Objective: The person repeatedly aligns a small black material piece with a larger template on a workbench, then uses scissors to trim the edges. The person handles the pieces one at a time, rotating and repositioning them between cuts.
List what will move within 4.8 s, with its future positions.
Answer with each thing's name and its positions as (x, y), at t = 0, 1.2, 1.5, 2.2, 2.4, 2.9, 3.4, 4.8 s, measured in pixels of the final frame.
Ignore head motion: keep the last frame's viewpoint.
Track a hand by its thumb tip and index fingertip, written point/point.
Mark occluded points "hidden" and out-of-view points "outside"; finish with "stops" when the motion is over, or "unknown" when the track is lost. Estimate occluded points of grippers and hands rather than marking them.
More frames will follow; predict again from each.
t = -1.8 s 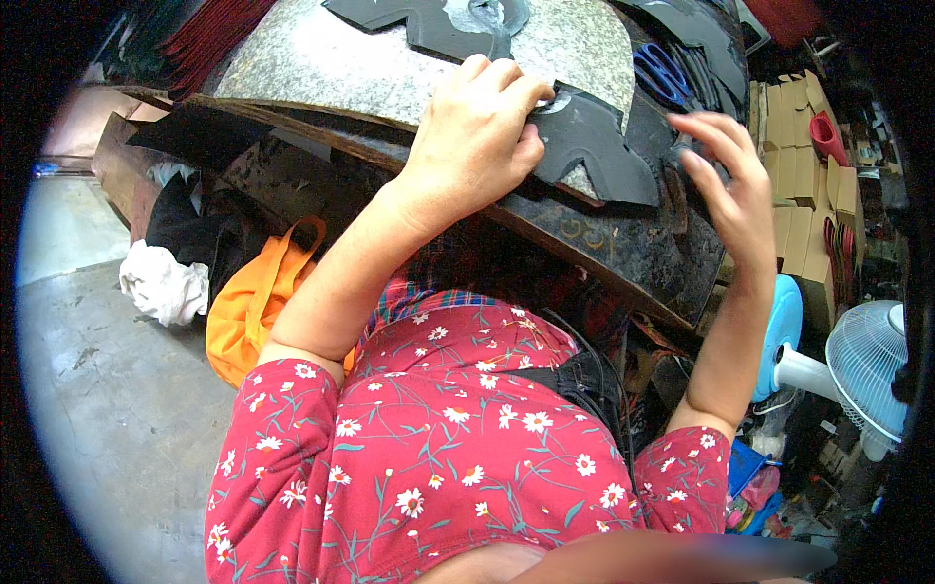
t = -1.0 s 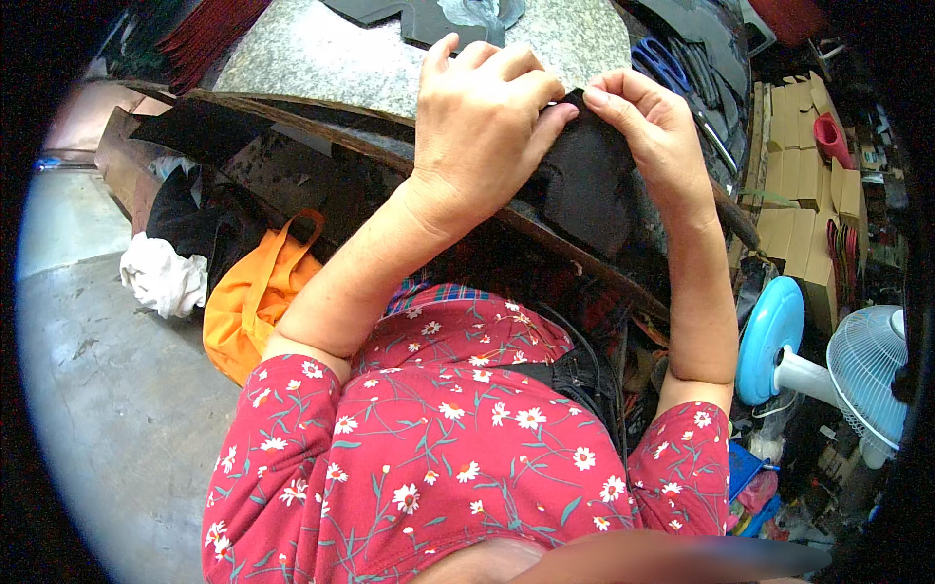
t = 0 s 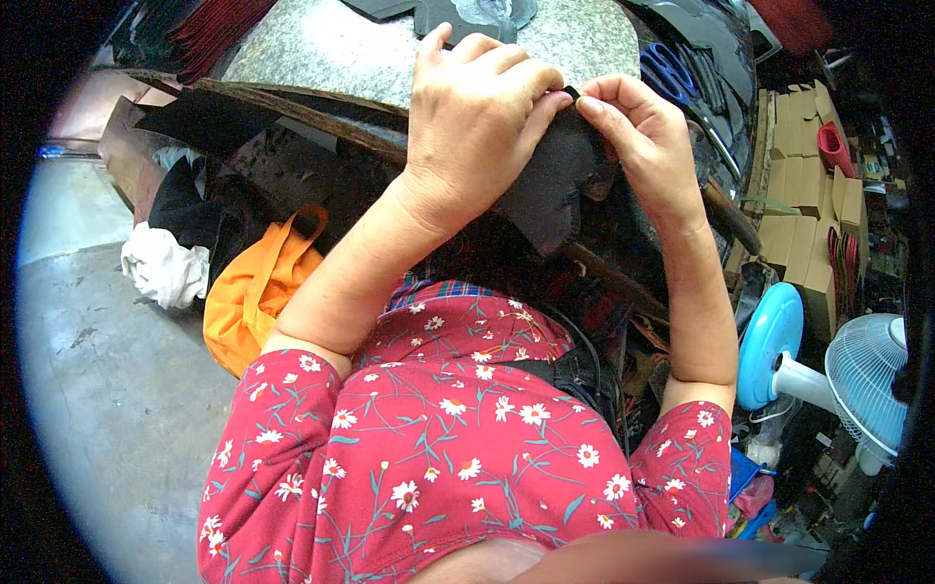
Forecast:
black leather shoe piece: (558, 172) (550, 187) (556, 180) (607, 106) (609, 101) (604, 106) (603, 101) (589, 113)
left hand: (563, 103)/(549, 85) (555, 104)/(535, 90) (544, 89)/(541, 82) (518, 107)/(551, 88) (515, 103)/(536, 87) (545, 101)/(546, 92) (537, 102)/(537, 86) (548, 102)/(547, 87)
right hand: (580, 104)/(570, 101) (565, 116)/(565, 102) (566, 127)/(567, 108) (613, 131)/(602, 76) (610, 130)/(605, 75) (598, 125)/(589, 83) (604, 122)/(595, 84) (596, 121)/(584, 89)

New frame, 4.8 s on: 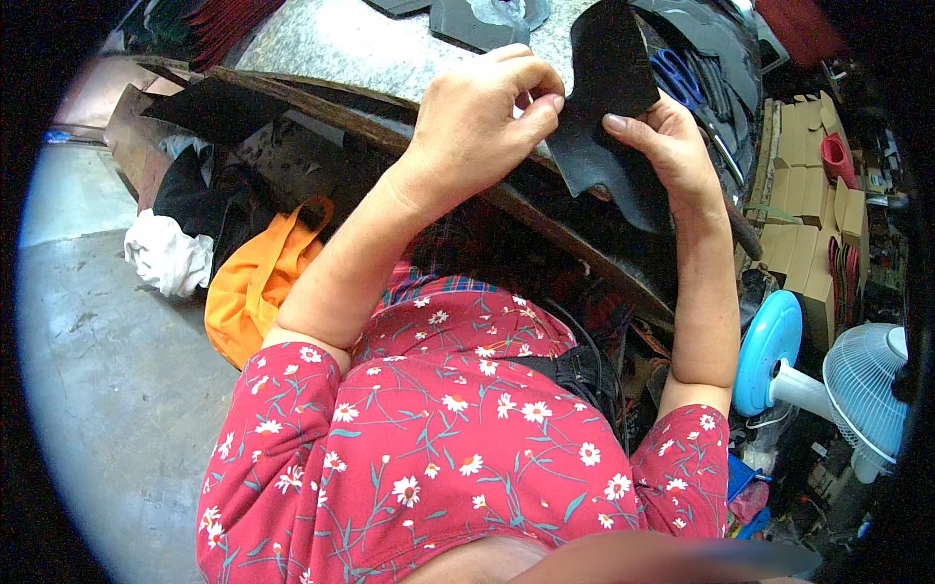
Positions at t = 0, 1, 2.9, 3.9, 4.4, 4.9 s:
black leather shoe piece: (596, 114) (604, 133) (590, 137) stops
claw hammer with wooden handle: (739, 231) (739, 231) (697, 108) (707, 201) stops
left hand: (556, 101)/(557, 88) (551, 85)/(579, 69) (535, 129)/(518, 105) stops
right hand: (602, 122)/(591, 91) (614, 132)/(592, 124) (686, 137)/(687, 99) (720, 221)/(724, 202) (642, 165)/(648, 155) (689, 146)/(689, 146)

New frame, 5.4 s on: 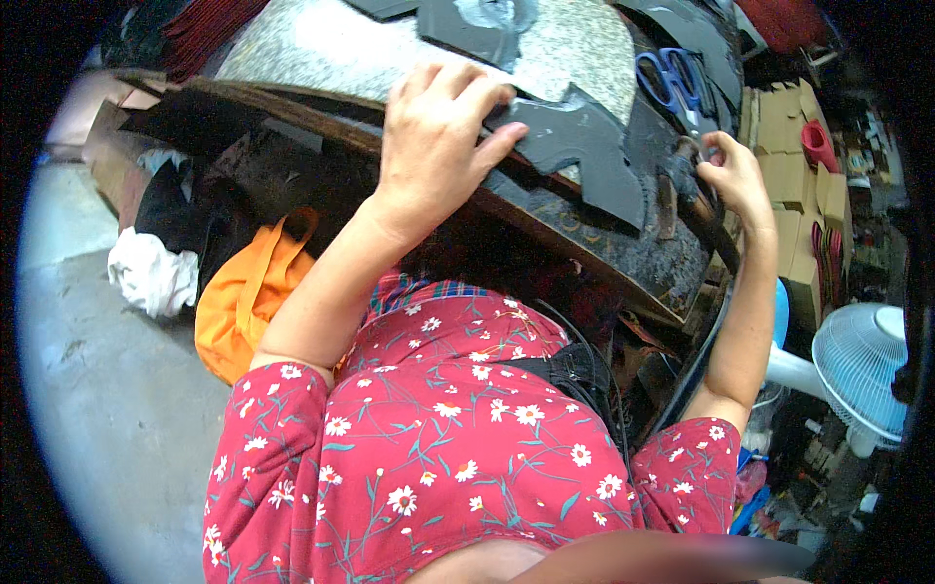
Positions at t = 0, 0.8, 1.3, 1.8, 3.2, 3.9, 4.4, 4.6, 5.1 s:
black leather shoe piece: (573, 137) (576, 143) (552, 152) (561, 154) (550, 151) (546, 150) (541, 146) stops
blue-handled scissors: (684, 105) (714, 107) (691, 163) (699, 165) (692, 154) (688, 145) (685, 140) stops
left hand: (516, 129)/(504, 101) (537, 151)/(536, 116) (523, 144)/(519, 110) (533, 149)/(522, 119) (518, 139)/(507, 122) (516, 137)/(507, 120) (509, 130)/(510, 117) (509, 131)/(508, 119) (504, 130)/(502, 119)
right hand: (704, 163)/(704, 146) (638, 58)/(629, 37) (585, 124)/(589, 123) (589, 132)/(595, 130) (580, 120)/(582, 116) (578, 117)/(579, 116) stops

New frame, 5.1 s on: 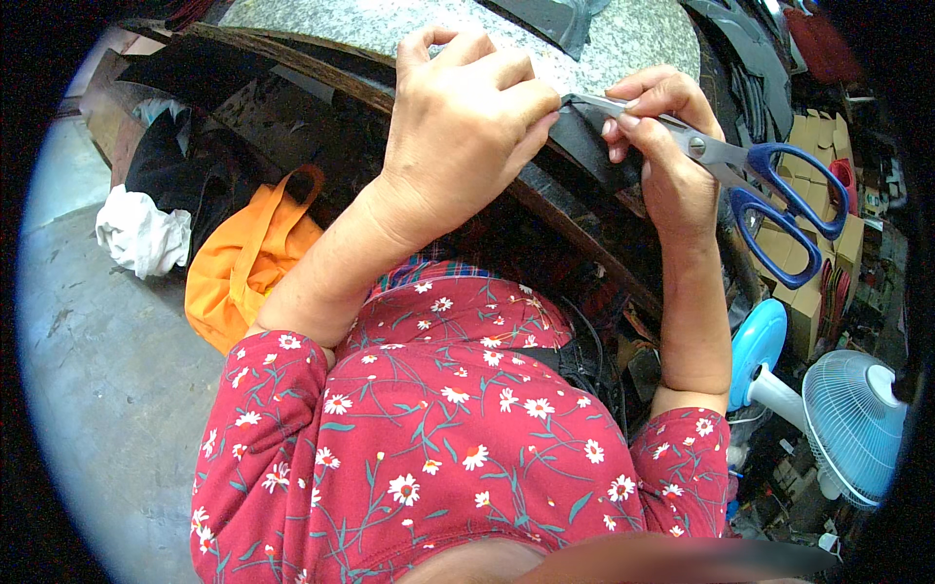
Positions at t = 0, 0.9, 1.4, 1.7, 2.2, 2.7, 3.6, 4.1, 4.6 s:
black leather shoe piece: (581, 139) (587, 136) (621, 136) (625, 129) (597, 166) (571, 163) (564, 180) (567, 150) (571, 159)
blue-handled scissors: (733, 166) (750, 129) (751, 116) (725, 122) (753, 147) stops
left hand: (548, 114)/(548, 103) (542, 112)/(534, 105) (526, 93)/(521, 87) (532, 80)/(538, 70) (620, 84)/(629, 63) (594, 98)/(595, 81) (622, 92)/(610, 75) (619, 99)/(609, 74) (586, 137)/(584, 107)
right hand: (624, 116)/(627, 114) (657, 95)/(656, 94) (743, 143)/(747, 144) (734, 147)/(746, 143) (636, 136)/(593, 114) (620, 117)/(599, 96) (600, 124)/(589, 107) (641, 101)/(617, 86) (668, 91)/(650, 85)

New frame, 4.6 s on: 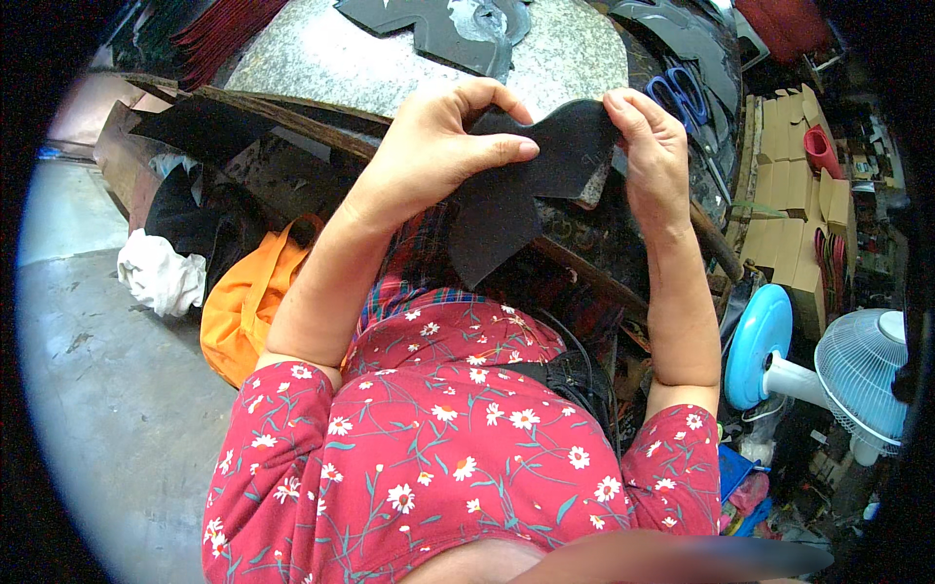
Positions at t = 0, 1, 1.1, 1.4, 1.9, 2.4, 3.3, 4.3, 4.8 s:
black leather shoe piece: (523, 175) (515, 170) (521, 161) (521, 151) (511, 139) (499, 132) (485, 110) (481, 116) (573, 94)
claw hammer with wooden handle: (704, 231) (704, 231) (699, 224) (686, 207) (606, 131) (645, 132) (630, 143) (652, 140) (699, 136)
left hand: (529, 152)/(526, 126) (517, 140)/(507, 125) (510, 135)/(506, 119) (514, 112)/(523, 78) (507, 106)/(502, 71) (498, 89)/(497, 62) (473, 72)/(477, 54) (482, 74)/(488, 53) (545, 54)/(536, 40)
right hand: (601, 94)/(587, 94) (609, 105)/(603, 113) (636, 103)/(620, 112) (682, 217)/(697, 187) (615, 121)/(618, 93) (638, 120)/(641, 85) (643, 140)/(646, 115) (660, 142)/(664, 116) (706, 142)/(706, 104)

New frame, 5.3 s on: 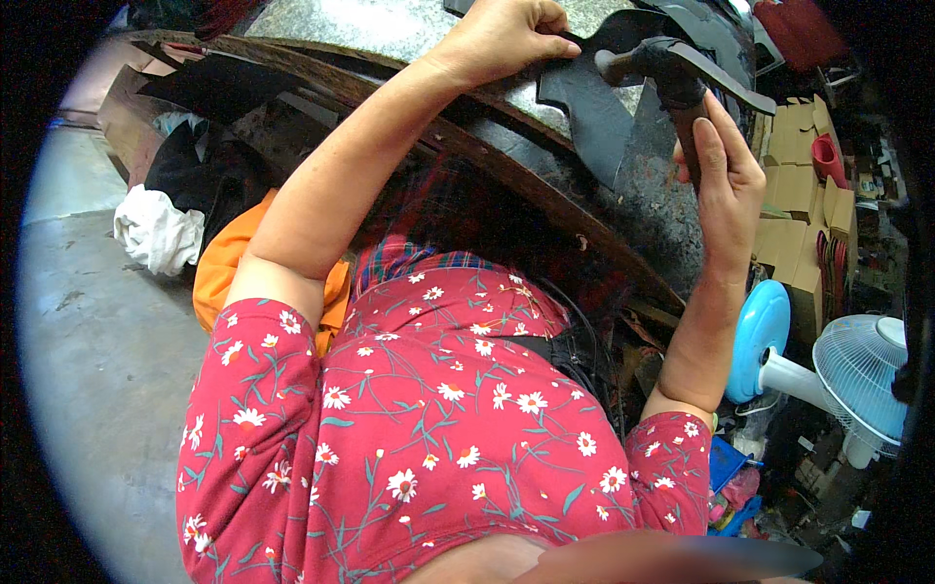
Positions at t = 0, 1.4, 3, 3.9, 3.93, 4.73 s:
black leather shoe piece: (592, 95) (567, 48) (584, 47) (769, 33) (772, 39) hidden
claw hammer with wooden handle: (685, 114) (703, 162) (681, 184) (688, 198) (688, 198) hidden
left hand: (568, 50)/(548, 48) (537, 14)/(530, 11) (556, 10)/(557, 10) (599, 71)/(600, 64) (598, 71)/(599, 64) (559, 25)/outside
right hand: (677, 122)/(677, 95) (699, 170)/(706, 149) (681, 190)/(699, 153) (793, 65)/(793, 52) (795, 61)/(794, 49) (515, 29)/outside

